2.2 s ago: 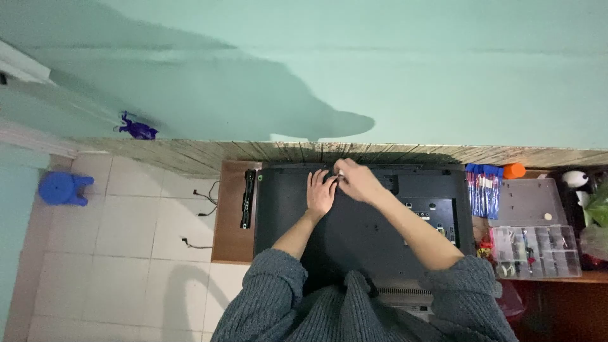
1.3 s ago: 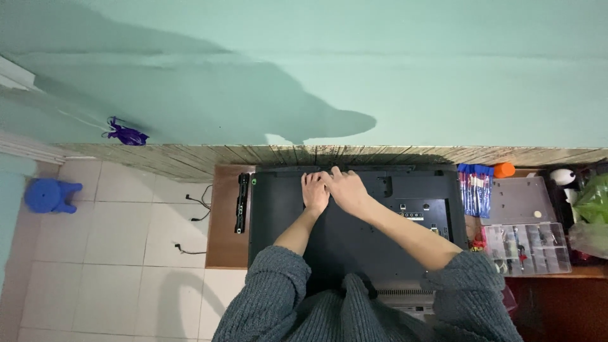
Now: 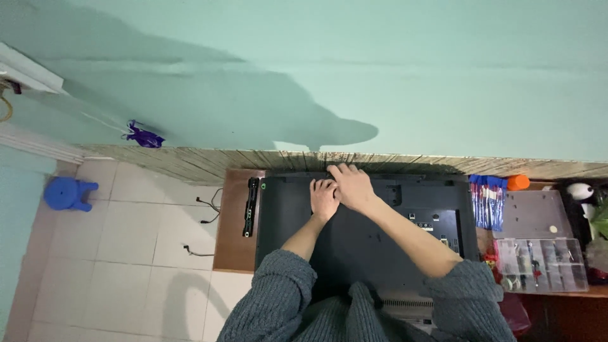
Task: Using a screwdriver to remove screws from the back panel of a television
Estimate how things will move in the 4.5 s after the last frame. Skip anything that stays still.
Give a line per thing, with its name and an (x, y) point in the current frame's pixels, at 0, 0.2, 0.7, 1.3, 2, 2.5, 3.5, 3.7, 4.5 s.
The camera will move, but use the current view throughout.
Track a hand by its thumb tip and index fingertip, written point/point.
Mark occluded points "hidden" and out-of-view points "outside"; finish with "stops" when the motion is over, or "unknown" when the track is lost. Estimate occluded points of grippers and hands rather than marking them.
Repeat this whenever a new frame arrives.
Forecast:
screwdriver with red and white handle: hidden (338, 185) (344, 185) (352, 182) (343, 187) (341, 186) hidden hidden hidden
right hand: (337, 186)/(331, 171) (338, 184)/(338, 174) (344, 179)/(346, 176) (353, 175)/(355, 174) (344, 181)/(347, 179) (341, 190)/(342, 178) (339, 185)/(341, 176) (336, 187)/(339, 178) (336, 190)/(332, 184)

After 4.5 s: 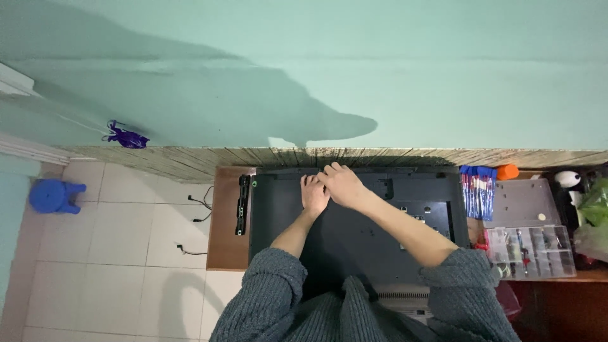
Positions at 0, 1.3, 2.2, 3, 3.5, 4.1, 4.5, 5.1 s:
screwdriver with red and white handle: hidden hidden hidden hidden hidden hidden (338, 182) (355, 195)
right hand: (328, 186)/(324, 180) (328, 185)/(322, 178) (323, 181)/(319, 176) (330, 182)/(322, 174) (329, 176)/(327, 168) (332, 186)/(322, 181) (339, 184)/(340, 177) (365, 193)/(368, 186)

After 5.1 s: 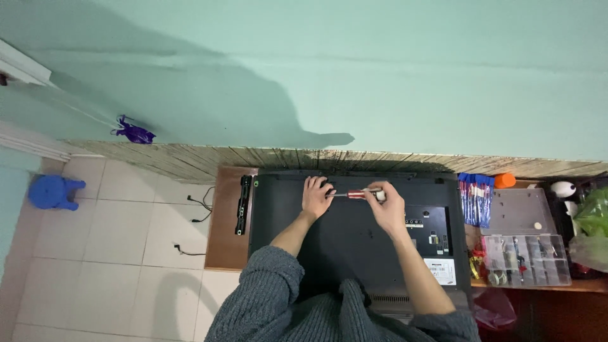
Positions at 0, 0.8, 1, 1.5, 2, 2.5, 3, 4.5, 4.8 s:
screwdriver with red and white handle: (357, 195) (381, 206) (387, 208) (381, 208) (381, 206) (366, 185) (360, 181) (332, 182) (330, 182)
left hand: (335, 190)/(332, 187) (343, 196)/(350, 188) (348, 194)/(353, 186) (350, 197)/(354, 188) (343, 193)/(344, 188) (335, 193)/(333, 184) (334, 194)/(333, 188) (336, 189)/(333, 184) (331, 189)/(329, 188)
right hand: (367, 193)/(371, 186) (402, 207)/(405, 205) (408, 208)/(412, 206) (401, 208)/(404, 206) (402, 205)/(405, 204) (377, 180)/(382, 178) (364, 176)/(368, 172) (331, 181)/(340, 173) (326, 185)/(327, 178)

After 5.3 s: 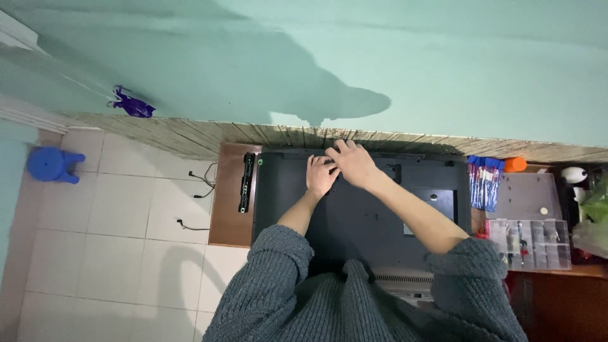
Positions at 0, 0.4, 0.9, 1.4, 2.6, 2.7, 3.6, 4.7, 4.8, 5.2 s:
screwdriver with red and white handle: (333, 164) (345, 166) hidden hidden (351, 164) (353, 164) (375, 204) (377, 224) (380, 224) (384, 226)
right hand: (338, 162)/(333, 153) (349, 161)/(344, 147) (335, 162)/(343, 150) (337, 163)/(330, 154) (348, 165)/(349, 159) (351, 164)/(352, 157) (383, 201)/(387, 196) (394, 223)/(397, 220) (399, 225)/(402, 222) (402, 227)/(405, 224)

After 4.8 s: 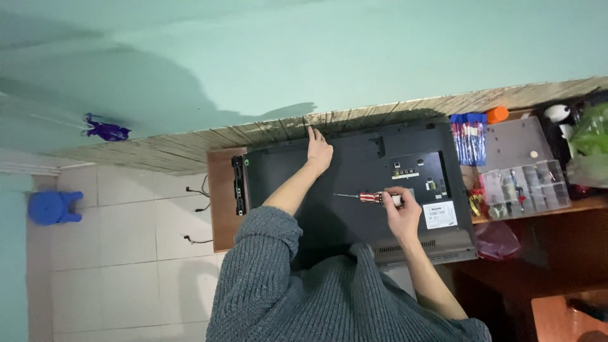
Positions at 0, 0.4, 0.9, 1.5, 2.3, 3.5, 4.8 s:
screwdriver with red and white handle: (368, 197) (371, 198) (365, 199) (363, 198) (360, 194) (359, 216) (352, 231)
left hand: (324, 156)/(321, 152) (323, 160)/(320, 152) (327, 157)/(324, 159) (321, 160)/(321, 164) (323, 163)/(326, 166) (360, 195)/(360, 193) (361, 210)/(361, 209)
right hand: (385, 194)/(388, 191) (389, 195)/(391, 192) (383, 195)/(385, 193) (380, 192)/(383, 191) (387, 191)/(387, 190) (373, 222)/(376, 211) (358, 195)/(365, 186)

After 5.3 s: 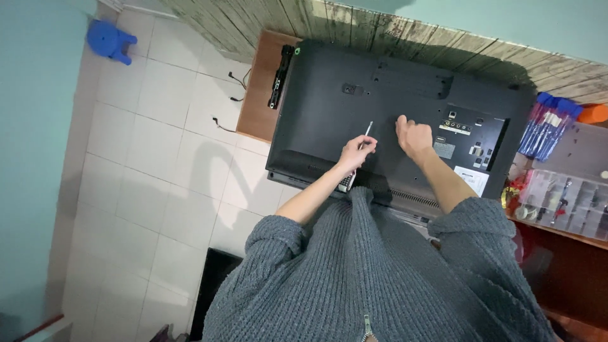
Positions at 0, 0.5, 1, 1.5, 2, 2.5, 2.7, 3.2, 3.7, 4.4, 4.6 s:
screwdriver with red and white handle: (355, 160) (363, 149) (364, 152) (361, 152) (382, 153) (422, 184) (439, 196) (450, 202) (486, 195) (547, 198) (532, 198)
left hand: (375, 144)/(376, 143) (382, 136)/(384, 133) (382, 139)/(384, 137) (380, 140)/(381, 138) (405, 135)/(404, 141) (445, 170)/(448, 169) (462, 186)/(465, 183) (473, 199)/(479, 192) (518, 192)/(517, 188) (579, 192)/(573, 188) (561, 193)/(556, 188)
right hand: (397, 125)/(404, 126) (419, 128)/(416, 137) (406, 124)/(412, 138) (393, 131)/(401, 137) (421, 126)/(414, 148) (467, 164)/(459, 186) (476, 181)/(471, 195) (492, 186)/(487, 199) (551, 167)/(547, 170) outside/(597, 169) (594, 161)/(574, 164)

